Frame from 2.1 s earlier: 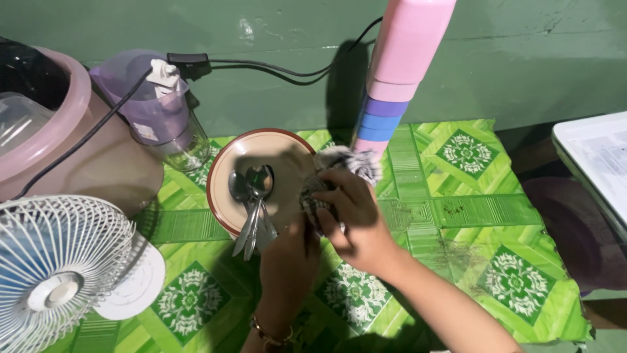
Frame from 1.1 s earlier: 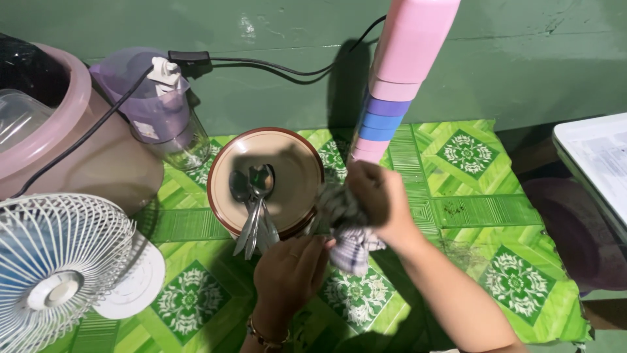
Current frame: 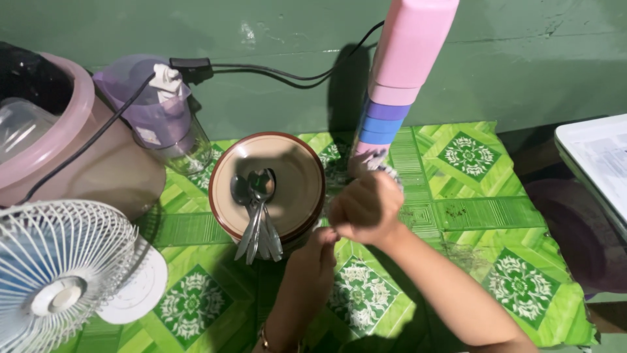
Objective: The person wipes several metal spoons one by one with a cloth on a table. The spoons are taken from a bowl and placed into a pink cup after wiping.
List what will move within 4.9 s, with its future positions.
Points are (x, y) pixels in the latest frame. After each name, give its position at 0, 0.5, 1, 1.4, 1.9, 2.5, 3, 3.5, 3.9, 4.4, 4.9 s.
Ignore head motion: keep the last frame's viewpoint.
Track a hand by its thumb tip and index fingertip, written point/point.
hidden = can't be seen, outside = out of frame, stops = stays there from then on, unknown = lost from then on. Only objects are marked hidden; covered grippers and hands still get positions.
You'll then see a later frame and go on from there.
checkered cloth: (376, 172) (372, 210) (372, 210) (372, 210) (372, 210) (372, 210) (372, 210) (372, 210) (372, 210) (372, 210) (363, 220)
metal spoon: hidden (302, 153) (350, 30) (362, 42) (364, 40) (373, 39) (338, 113) (326, 157) (343, 170) (340, 174) (323, 167)
pink plastic cup: (413, 41) (413, 41) (407, 33) (409, 33) (412, 36) outside (396, 168) (345, 169) (342, 177) (342, 175) (327, 173)
left hand: (332, 249)/(339, 237) (314, 190)/(311, 196) (378, 100)/(348, 80) (384, 108)/(356, 89) (392, 113)/(360, 99) (396, 110)/(358, 100) (322, 147)/(321, 158) (312, 172)/(307, 164) (318, 168)/(317, 177) (348, 178)/(329, 171) (273, 216)/(251, 206)
right hand: (333, 229)/(352, 218) (381, 150)/(391, 141) (371, 66)/(423, 7) (373, 69)/(425, 6) (383, 70)/(432, 8) outside (378, 197)/(410, 150) (328, 197)/(353, 164) (331, 204)/(347, 175) (333, 204)/(355, 175) (352, 245)/(347, 209)

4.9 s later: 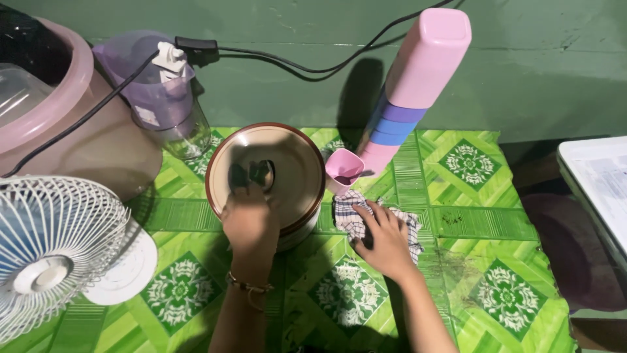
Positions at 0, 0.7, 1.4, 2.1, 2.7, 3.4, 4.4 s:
checkered cloth: (377, 221) (364, 226) (325, 212) (300, 197) (291, 194) (299, 191) (295, 200)
metal spoon: hidden (265, 194) (323, 226) hidden hidden hidden hidden
left hand: (277, 206)/(257, 194) (265, 206)/(257, 209) (325, 226)/(325, 229) (336, 246)/(338, 245) (327, 241)/(328, 251) (338, 248)/(338, 252) (340, 254)/(341, 261)
right hand: (355, 242)/(352, 206) (350, 241)/(352, 208) (362, 213)/(387, 182) (345, 192)/(347, 198) (326, 211)/(328, 207) (335, 174)/(340, 195) (326, 187)/(337, 203)

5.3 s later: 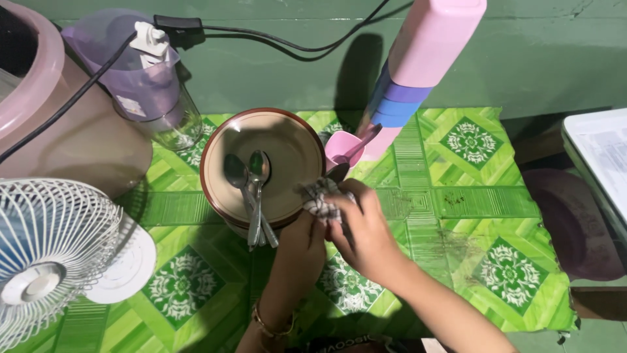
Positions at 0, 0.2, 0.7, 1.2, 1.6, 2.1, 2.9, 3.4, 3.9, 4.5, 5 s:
checkered cloth: (326, 200) (346, 192) (349, 200) (345, 194) (353, 196) (347, 198) (368, 190) (356, 196) (367, 188) (357, 219) (357, 210)
metal spoon: (331, 182) hidden hidden hidden hidden hidden (338, 202) (330, 208) (350, 220) hidden hidden
left hand: (322, 226)/(328, 224) (322, 231)/(328, 206) (322, 236)/(332, 204) (324, 232)/(333, 207) (324, 233)/(334, 208) (328, 230)/(335, 210) (334, 230)/(329, 218) (330, 223)/(329, 208) (343, 238)/(344, 220) (343, 236)/(342, 227) (350, 231)/(342, 219)
right hand: (329, 223)/(328, 195) (354, 191)/(363, 171) (351, 190)/(360, 172) (340, 203)/(343, 190) (354, 180)/(367, 171) (337, 214)/(340, 197) (365, 187)/(369, 165) (348, 203)/(357, 192) (370, 190)/(376, 175) (351, 187)/(363, 191) (349, 191)/(372, 188)

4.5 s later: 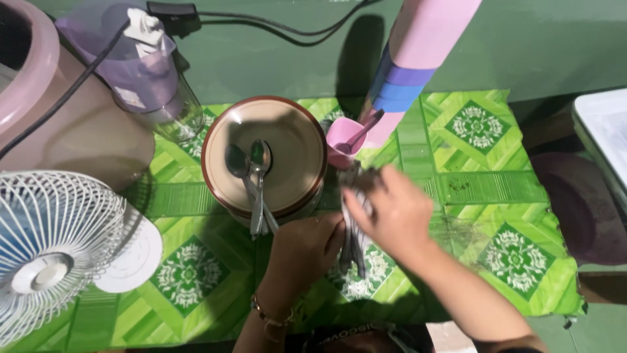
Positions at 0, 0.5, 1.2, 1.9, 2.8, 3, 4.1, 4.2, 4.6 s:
checkered cloth: (355, 211) (355, 202) (391, 183) (366, 181) (360, 189) (356, 192) (341, 184) (353, 187) (367, 180)
left hand: (341, 228)/(339, 219) (347, 223)/(339, 211) (329, 223)/(328, 212) (330, 219)/(341, 211) (328, 216)/(338, 210) (328, 216)/(336, 218) (334, 232)/(330, 217) (342, 231)/(341, 217) (339, 222)/(336, 215)
right hand: (348, 179)/(360, 182) (346, 183)/(370, 179) (398, 143)/(411, 141) (358, 180)/(374, 173) (357, 178)/(369, 169) (345, 191)/(356, 190) (330, 220)/(339, 198) (348, 198)/(356, 170) (361, 176)/(368, 164)

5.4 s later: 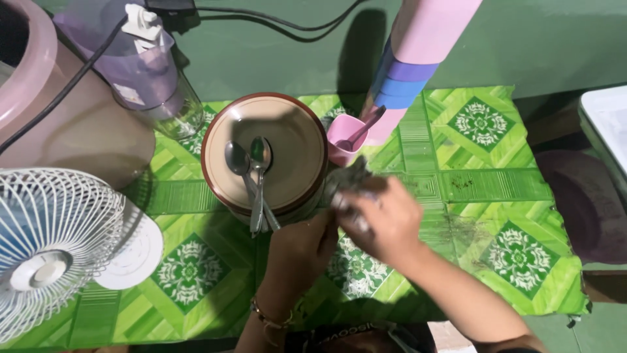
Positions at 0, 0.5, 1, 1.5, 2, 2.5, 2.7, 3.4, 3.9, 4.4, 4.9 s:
checkered cloth: (349, 191) (363, 181) (357, 190) (353, 189) (369, 182) (360, 201) (351, 206) (358, 205) (349, 195) (380, 183) (360, 198)
metal spoon: (343, 206) (343, 206) (341, 204) (339, 202) (337, 201) (337, 204) (339, 190) (337, 192) (334, 193) (344, 212) (341, 219)
left hand: (337, 223)/(332, 210) (336, 225)/(337, 212) (341, 236)/(342, 216) (330, 224)/(325, 208) (333, 226)/(338, 226) (331, 224)/(335, 226) (329, 224)/(333, 225) (327, 228)/(333, 225) (323, 224)/(328, 226) (335, 240)/(335, 235) (337, 239)/(338, 225)
right hand: (342, 205)/(345, 195) (357, 176)/(365, 171) (350, 191)/(347, 193) (347, 211)/(351, 199) (362, 190)/(372, 173) (350, 194)/(361, 199) (338, 207)/(344, 197) (347, 196)/(353, 190) (337, 211)/(338, 201) (383, 167)/(390, 155) (351, 192)/(362, 168)

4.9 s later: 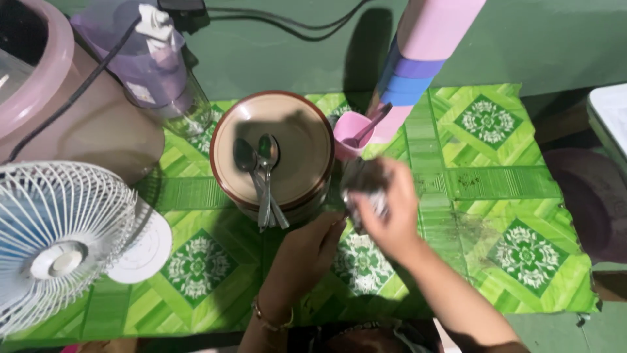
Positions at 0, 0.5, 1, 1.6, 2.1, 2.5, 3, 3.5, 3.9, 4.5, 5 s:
checkered cloth: (364, 191) (354, 200) (363, 184) (355, 197) (343, 201) (359, 201) (385, 165) (355, 188) (349, 201) (357, 191) (354, 197)
metal spoon: (346, 213) (345, 210) (344, 208) (331, 192) (320, 180) (338, 211) (355, 215) (328, 200) (337, 189) (330, 198) hidden
left hand: (342, 232)/(343, 219) (335, 237)/(336, 229) (337, 232)/(338, 218) (336, 233)/(339, 217) (313, 203)/(326, 209) (328, 216)/(342, 210) (340, 231)/(345, 224) (333, 221)/(335, 212) (330, 226)/(336, 210) (330, 219)/(333, 207) (329, 223)/(331, 211)
right hand: (355, 185)/(367, 162) (335, 202)/(342, 200) (354, 176)/(356, 164) (337, 201)/(342, 188) (328, 218)/(344, 193) (350, 195)/(364, 172) (383, 158)/(401, 138) (356, 191)/(370, 167) (338, 201)/(346, 188) (358, 181)/(370, 171) (350, 180)/(357, 178)

